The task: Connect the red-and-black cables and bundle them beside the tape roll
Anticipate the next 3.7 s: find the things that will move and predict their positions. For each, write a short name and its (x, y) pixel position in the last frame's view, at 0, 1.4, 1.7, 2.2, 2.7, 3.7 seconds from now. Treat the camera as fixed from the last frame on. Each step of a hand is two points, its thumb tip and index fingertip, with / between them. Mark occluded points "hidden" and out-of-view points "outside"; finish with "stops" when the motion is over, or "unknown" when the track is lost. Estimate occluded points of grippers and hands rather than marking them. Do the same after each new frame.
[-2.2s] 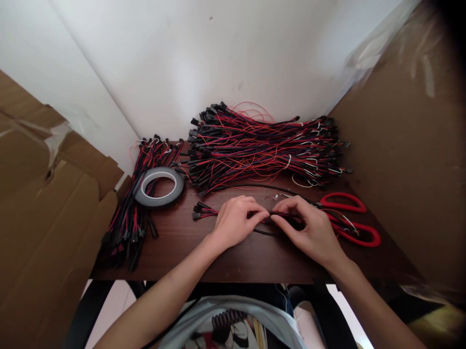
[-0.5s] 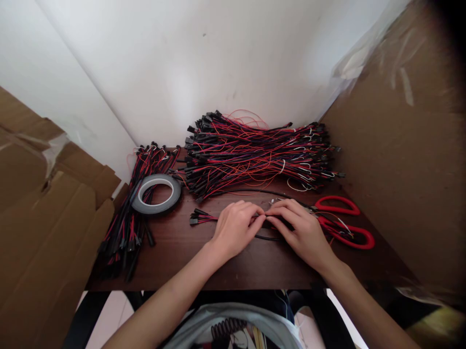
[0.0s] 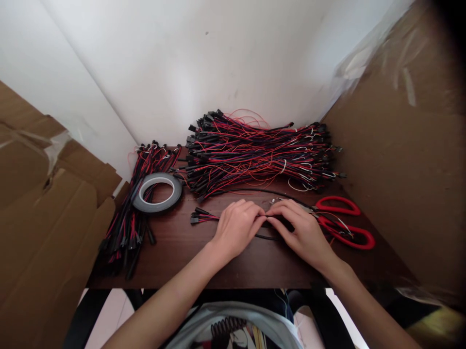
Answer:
red-and-black cable harness with black sleeve: (267, 217) (267, 218) (267, 218) (267, 217) (267, 215) (251, 217)
left hand: (264, 218)/(263, 219) (265, 218)/(263, 215) (264, 218)/(263, 217) (263, 217)/(263, 216) (261, 215)/(263, 213) (195, 215)/(200, 210)

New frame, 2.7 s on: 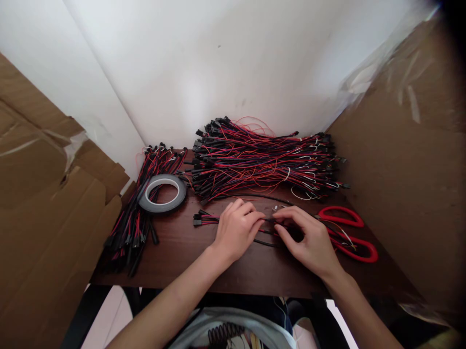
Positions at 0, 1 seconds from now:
red-and-black cable harness with black sleeve: (269, 221) (254, 222)
left hand: (264, 220)/(266, 218) (199, 217)/(203, 212)

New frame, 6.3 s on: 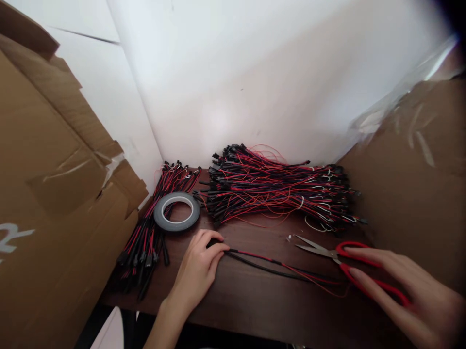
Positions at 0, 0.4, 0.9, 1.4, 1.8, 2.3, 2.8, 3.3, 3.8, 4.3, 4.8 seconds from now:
red-and-black cable harness with black sleeve: (277, 264) (281, 266) (284, 273) (271, 270) (271, 259) (269, 259) (270, 245) (274, 257) (273, 262) stops
thin red, blue and black cable: hidden hidden hidden hidden hidden hidden hidden hidden hidden (291, 167) (280, 180)
left hand: (221, 250)/(231, 251) (222, 251)/(231, 255) (218, 251)/(233, 257) (207, 242)/(221, 243) (206, 244)/(222, 242) (206, 246)/(217, 239) (211, 245)/(217, 245) (219, 251)/(224, 250) (218, 249)/(223, 249) (214, 244)/(224, 238) (236, 184)/(241, 182)
right hand: (356, 277)/(349, 259) (353, 276)/(343, 265) (383, 288)/(368, 280) (359, 302)/(346, 286) (341, 295)/(340, 288) (341, 277)/(334, 270) (335, 249)/(330, 242) (327, 268)/(325, 265) (309, 194)/(299, 192) (316, 163)/(306, 162) (323, 181)/(318, 176)

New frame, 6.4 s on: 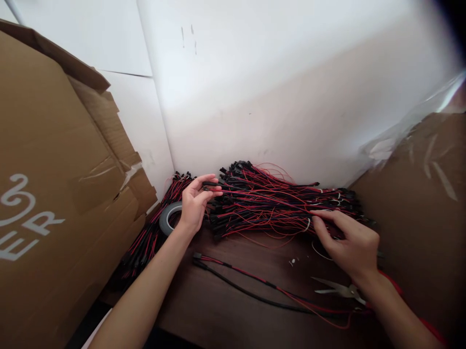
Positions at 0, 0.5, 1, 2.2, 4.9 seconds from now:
thin red, blue and black cable: (268, 200) (267, 201) (263, 204) (259, 203) (263, 212)
left hand: (215, 193)/(215, 178) (225, 192)/(225, 183) (223, 190)/(224, 182) (222, 189)/(223, 185) unknown
right hand: (315, 217)/(311, 213) (307, 217)/(307, 210) (295, 220)/(295, 211) (291, 224)/(288, 215) (282, 227)/(278, 229)

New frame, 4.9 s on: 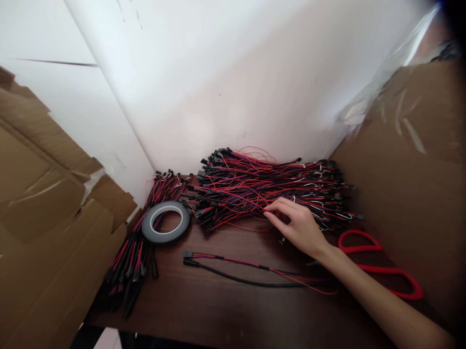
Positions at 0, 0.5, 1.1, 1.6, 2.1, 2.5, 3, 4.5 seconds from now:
thin red, blue and black cable: (248, 201) (247, 201) (245, 194) (244, 190) (237, 201) (239, 205) stops
right hand: (267, 212)/(264, 214) (267, 212)/(264, 214) (272, 205)/(269, 205) (274, 203)/(271, 190) (266, 214)/(260, 209) (266, 214)/(277, 223) (269, 213)/(270, 220) (271, 210)/(280, 217)

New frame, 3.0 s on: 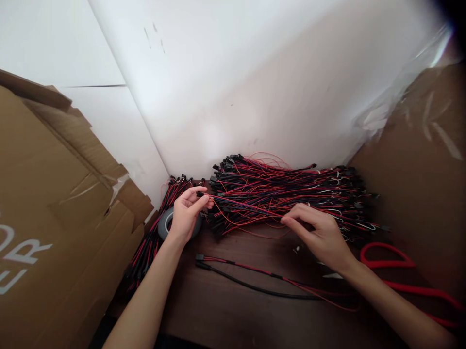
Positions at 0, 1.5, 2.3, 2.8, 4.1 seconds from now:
thin red, blue and black cable: (251, 208) (253, 208) (256, 208) (254, 244) (252, 250)
left hand: (211, 197)/(207, 190) (210, 199)/(206, 195) (209, 201)/(207, 197) (188, 187)/(180, 184) (178, 195)/(172, 191)
right hand: (282, 219)/(283, 225) (284, 215)/(293, 223) (282, 218)/(282, 216) (275, 235)/(284, 245) (267, 241)/(272, 249)

